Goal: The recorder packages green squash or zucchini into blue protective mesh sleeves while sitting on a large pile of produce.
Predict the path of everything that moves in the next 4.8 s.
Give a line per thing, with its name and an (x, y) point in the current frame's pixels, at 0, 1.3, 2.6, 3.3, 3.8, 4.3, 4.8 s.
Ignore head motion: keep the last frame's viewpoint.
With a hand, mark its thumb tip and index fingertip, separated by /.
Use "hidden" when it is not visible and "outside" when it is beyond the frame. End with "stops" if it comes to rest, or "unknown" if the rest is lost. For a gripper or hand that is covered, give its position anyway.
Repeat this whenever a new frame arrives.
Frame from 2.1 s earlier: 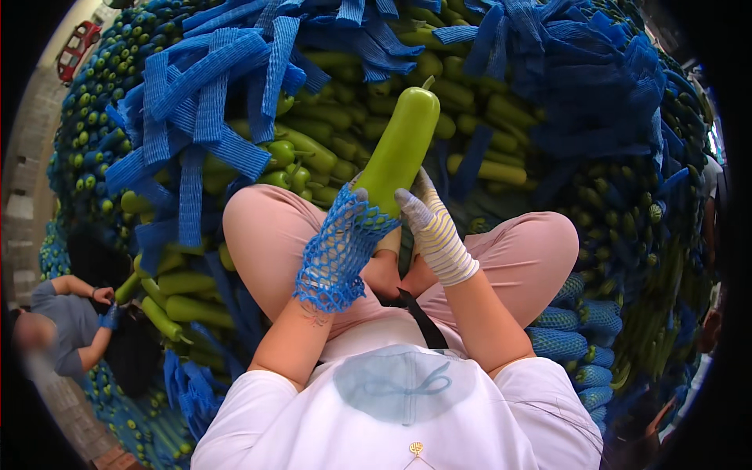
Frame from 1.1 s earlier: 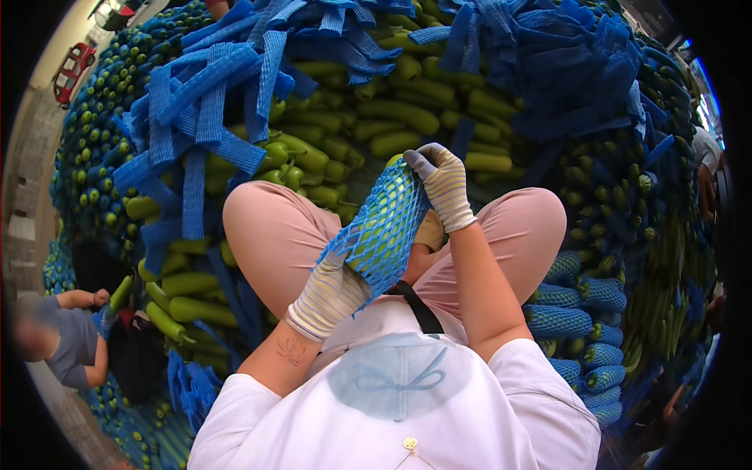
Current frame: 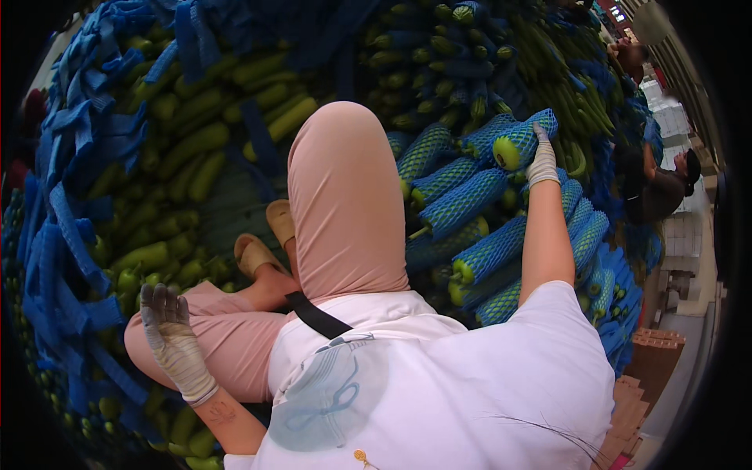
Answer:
curved green squash: (194, 146) (194, 146) (194, 146) (194, 146) (194, 146) (184, 155) (185, 189)
blue mesh sleeve: (259, 135) (179, 136) (179, 289) (193, 278) (191, 288) (210, 283) (220, 289)
left hand: (146, 320)/(147, 291) (195, 230)/(160, 206) (209, 330)/(184, 303) (208, 266)/(196, 250) (186, 254)/(188, 226) (224, 224)/(198, 213) (235, 227)/(188, 224)
right hand: (527, 119)/(523, 130) (186, 126)/(180, 120) (200, 264)/(192, 254) (200, 267)/(192, 259) (229, 358)/(216, 353) (209, 150)/(204, 126) (192, 191)/(197, 205)

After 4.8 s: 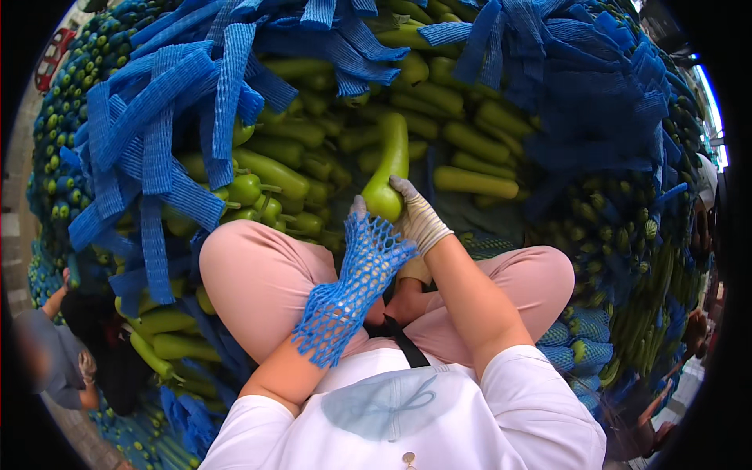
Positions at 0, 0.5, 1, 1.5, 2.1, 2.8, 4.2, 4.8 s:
curved green squash: (389, 168) (403, 225) (379, 298) (444, 307) (591, 369) hidden (582, 399) (582, 399)
blue mesh sleeve: (350, 286) (337, 329) (369, 316) (437, 272) (596, 370) hidden (588, 399) (588, 399)
blue mesh sleeve: hidden hidden hidden hidden hidden hidden (332, 305) (352, 330)
left hand: (407, 249)/(366, 201) (367, 251)/(374, 232) (345, 339)/(367, 308) (370, 425)/(390, 342) (278, 291)/(296, 253) (344, 258)/(351, 237) (380, 335)/(389, 331) (378, 357)/(376, 366)
right hand: (395, 178)/(378, 184) (386, 316)/(370, 305) (412, 218)/(409, 216) (502, 293)/(453, 267) (606, 365)/(604, 371) (428, 127)/(424, 107) (405, 332)/(377, 286) (422, 339)/(384, 305)

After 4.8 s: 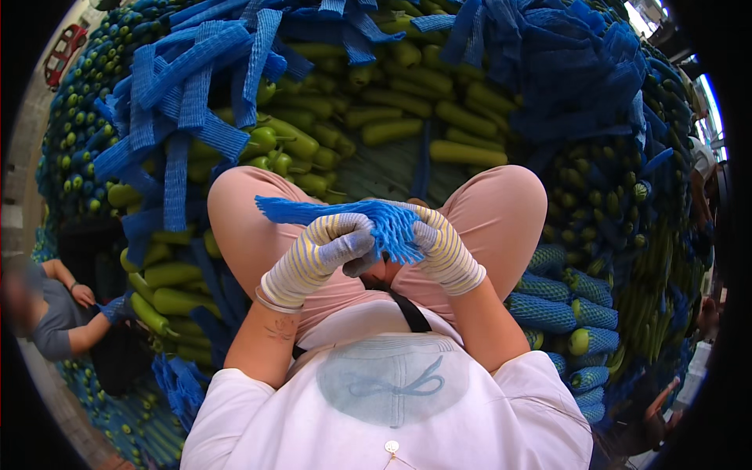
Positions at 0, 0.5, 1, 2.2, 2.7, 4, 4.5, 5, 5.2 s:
thick green squash: (289, 136) (289, 136) (289, 136) (283, 136) (408, 168) (392, 197) (378, 188) (377, 182) (379, 200)
blue mesh sleeve: (347, 217) (389, 180) (385, 191) (288, 203) (299, 205) (359, 254) (344, 259) (339, 251) (358, 242)
left hand: (369, 233)/(368, 255) (399, 226)/(403, 205) (374, 209)/(379, 201) (322, 166)/(304, 141) (365, 182)/(355, 150) (397, 214)/(393, 192) (377, 216)/(368, 182) (391, 225)/(392, 187) (388, 249)/(391, 210)
right hand: (411, 226)/(377, 210) (403, 193)/(404, 185) (376, 226)/(373, 216) (310, 147)/(321, 141) (466, 192)/(454, 153) (409, 154)/(405, 153) (382, 186)/(382, 176) (364, 190)/(368, 177) (391, 151)/(392, 148)

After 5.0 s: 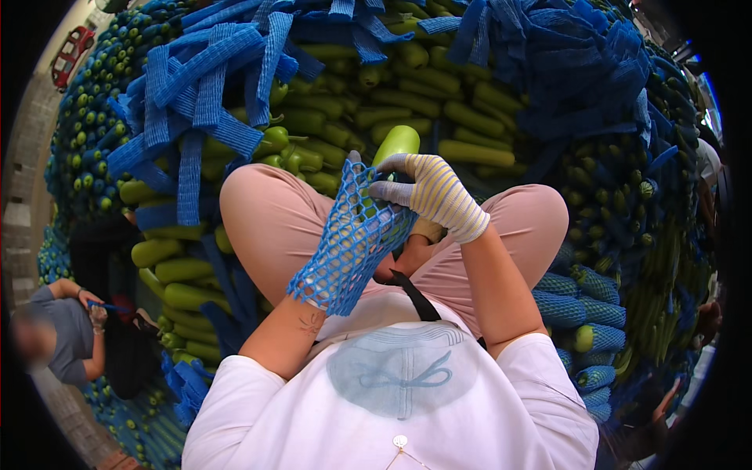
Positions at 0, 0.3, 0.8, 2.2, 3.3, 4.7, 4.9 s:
thick green squash: (389, 176) (391, 194) (398, 218) (605, 355) stops
blue mesh sleeve: (353, 241) (371, 232) (388, 224) (608, 355) stops
blue mesh sleeve: hidden hidden hidden hidden (363, 131) (388, 174) (382, 183)
left hand: (403, 220)/(403, 183) (399, 243)/(403, 205) (373, 234)/(398, 211) (332, 191)/(347, 168) (367, 172)/(357, 150) (375, 197)/(381, 183) (381, 202)/(391, 180)
right hand: (376, 185)/(380, 173) (402, 148)/(404, 146) (428, 136)/(429, 139) (619, 340)/(633, 341) (368, 141)/(365, 151) (378, 210)/(374, 200) (357, 235)/(355, 229)

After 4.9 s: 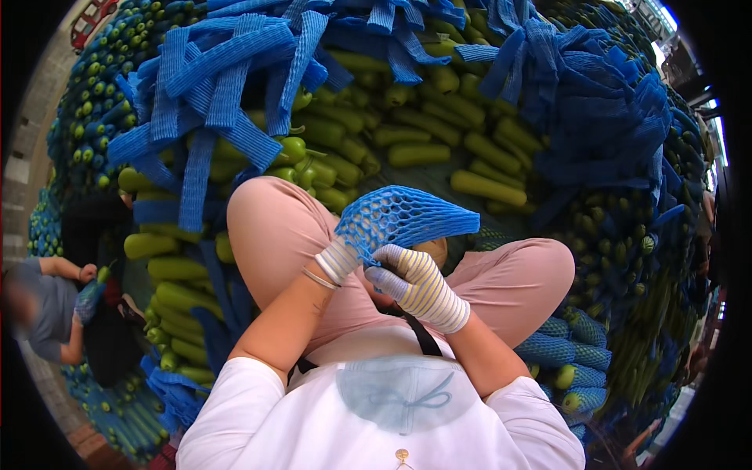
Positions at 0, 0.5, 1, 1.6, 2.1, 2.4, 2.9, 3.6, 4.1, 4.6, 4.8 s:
long green squash: hidden hidden (442, 37) (451, 132) (401, 227) (393, 227) (384, 233) (599, 321) (565, 426) (570, 425) (572, 425)
blue mesh sleeve: (402, 219) (379, 198) (337, 200) (390, 248) (366, 273) (375, 251) (389, 226) (592, 331) (563, 427) (568, 426) (570, 426)
blue mesh sleeve: (298, 61) (298, 61) (298, 61) (298, 61) (298, 61) (298, 61) (298, 61) hidden hidden (309, 52) (388, 90)
left hand: (395, 235)/(408, 213) (424, 187)/(432, 164) (380, 132)/(360, 105) (433, 230)/(426, 193) (403, 247)/(393, 233) (407, 244)/(414, 231) (383, 230)/(377, 216) (338, 214)/(356, 197) (339, 207)/(350, 191) (306, 109)/(296, 78) (363, 132)/(361, 116)
right hand: (373, 272)/(370, 265) (364, 266)/(361, 258) (461, 66)/(459, 42) (465, 164)/(456, 168) (411, 223)/(388, 229) (409, 197)/(406, 202) (418, 209)/(418, 226) (622, 352)/(610, 304) (581, 416)/(591, 425) (607, 265)/(618, 246) (488, 209)/(492, 168)

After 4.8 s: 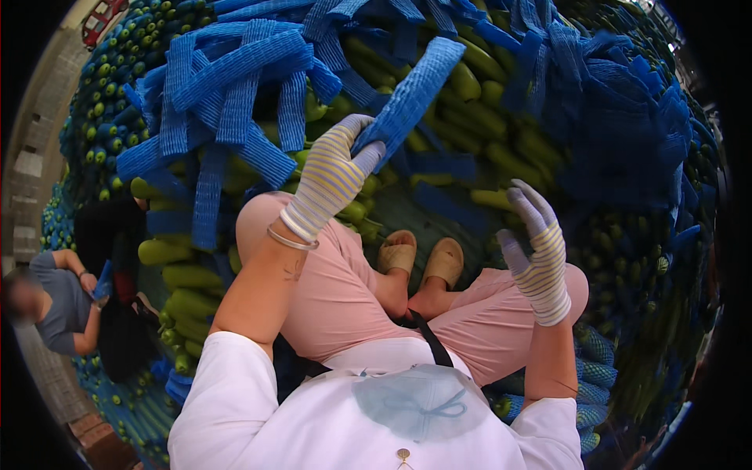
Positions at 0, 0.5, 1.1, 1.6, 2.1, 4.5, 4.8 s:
blue mesh sleeve: (408, 101) (415, 203) (430, 233) (445, 235) (415, 230) (409, 245) (417, 253)
left hand: (381, 147)/(379, 130) (425, 252)/(426, 237) (461, 295)/(468, 277) (410, 230)/(420, 223) (436, 226)/(444, 203) (397, 235)/(402, 224) (418, 246)/(418, 234)
right hand: (507, 235)/(515, 194) (409, 289)/(432, 225) (449, 252)/(446, 243) (436, 259)/(436, 253) (390, 297)/(381, 292) (430, 225)/(435, 228) (428, 230)/(422, 243)

